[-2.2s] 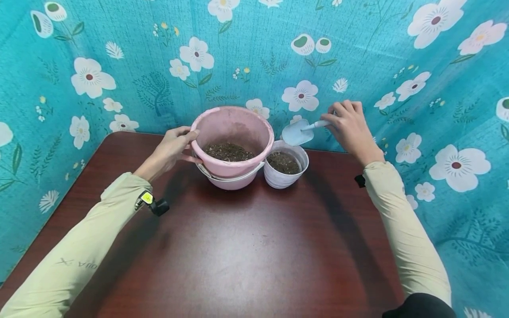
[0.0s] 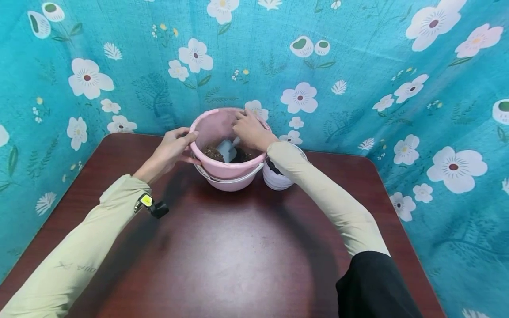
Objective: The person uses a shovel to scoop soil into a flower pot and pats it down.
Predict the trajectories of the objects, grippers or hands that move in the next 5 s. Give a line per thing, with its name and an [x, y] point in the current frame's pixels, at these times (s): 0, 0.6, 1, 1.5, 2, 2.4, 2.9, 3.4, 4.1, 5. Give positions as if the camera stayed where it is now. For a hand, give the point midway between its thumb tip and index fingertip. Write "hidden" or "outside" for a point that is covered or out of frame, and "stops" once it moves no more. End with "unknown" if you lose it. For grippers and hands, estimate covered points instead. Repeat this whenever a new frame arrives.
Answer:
light blue plastic shovel: [230, 148] [227, 155] [228, 158] [229, 155] [230, 150] [231, 149] [235, 140] [246, 130] [261, 124] [297, 131]
right hand: [240, 136] [238, 151] [240, 154] [240, 149] [243, 144] [245, 144] [251, 136] [263, 128] [278, 123] [315, 131]

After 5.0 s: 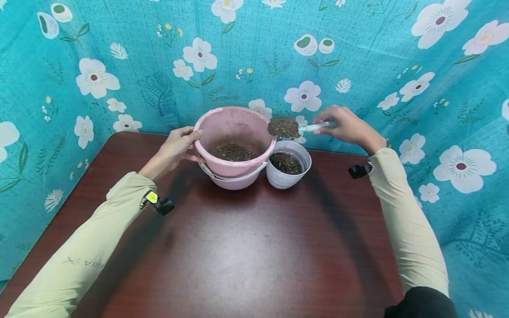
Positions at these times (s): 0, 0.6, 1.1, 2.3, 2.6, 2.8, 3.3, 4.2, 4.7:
light blue plastic shovel: [301, 130] [310, 138] [310, 138] [282, 104] [253, 126] [250, 141] [250, 150] [245, 156] [241, 157]
right hand: [319, 130] [328, 139] [328, 137] [309, 100] [275, 112] [262, 124] [257, 133] [253, 149] [248, 152]

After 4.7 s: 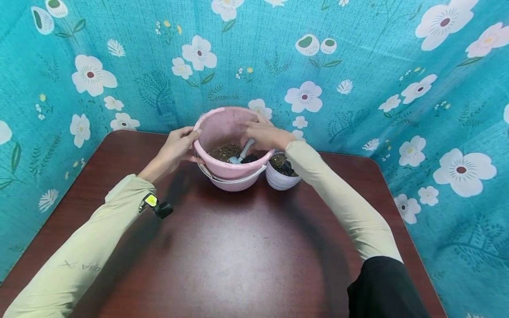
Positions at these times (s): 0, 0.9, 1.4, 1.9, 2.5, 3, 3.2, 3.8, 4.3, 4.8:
light blue plastic shovel: [240, 158] [236, 154] [235, 148] [249, 131] [263, 123] [277, 120] [285, 120] [312, 130] [312, 138] [308, 136]
right hand: [248, 153] [247, 149] [248, 144] [263, 130] [276, 124] [295, 121] [303, 121] [330, 133] [330, 139] [330, 134]

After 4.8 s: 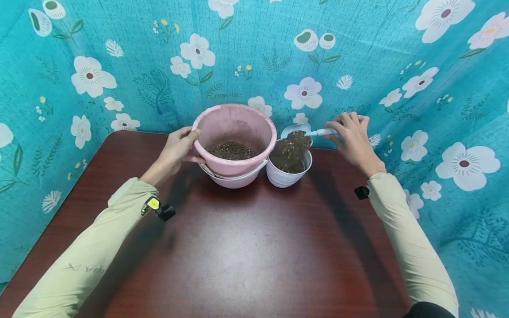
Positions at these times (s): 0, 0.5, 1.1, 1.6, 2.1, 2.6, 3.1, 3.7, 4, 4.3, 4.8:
light blue plastic shovel: [308, 133] [307, 127] [286, 110] [248, 112] [242, 133] [234, 144] [227, 151] [228, 153] [229, 154] stops
right hand: [330, 131] [334, 121] [314, 107] [273, 103] [258, 121] [246, 136] [241, 142] [240, 146] [242, 150] [245, 151] [246, 150]

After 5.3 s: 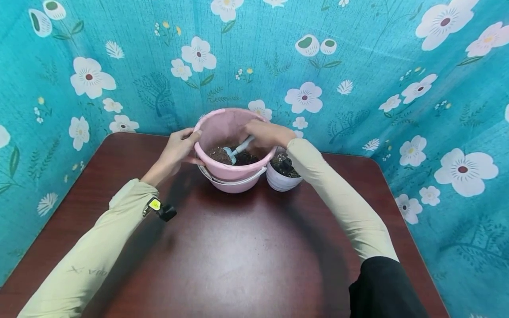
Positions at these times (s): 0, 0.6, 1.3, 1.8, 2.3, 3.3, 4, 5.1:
light blue plastic shovel: [233, 153] [240, 140] [253, 130] [271, 127] [298, 124] [314, 143] [307, 138] [304, 159]
right hand: [251, 150] [257, 137] [271, 130] [290, 128] [316, 126] [333, 143] [333, 129] [328, 158]

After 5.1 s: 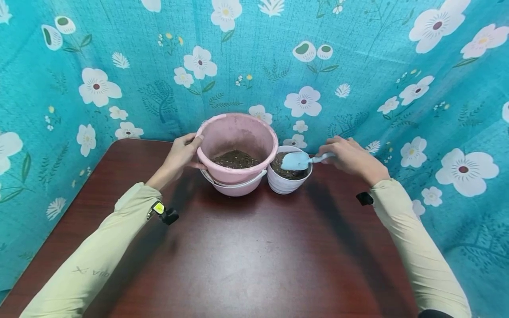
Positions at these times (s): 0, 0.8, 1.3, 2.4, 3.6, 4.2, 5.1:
light blue plastic shovel: [304, 161] [306, 160] [310, 157] [294, 163] [306, 158] [305, 159] [276, 133]
right hand: [327, 160] [326, 161] [330, 158] [317, 160] [328, 151] [328, 155] [301, 133]

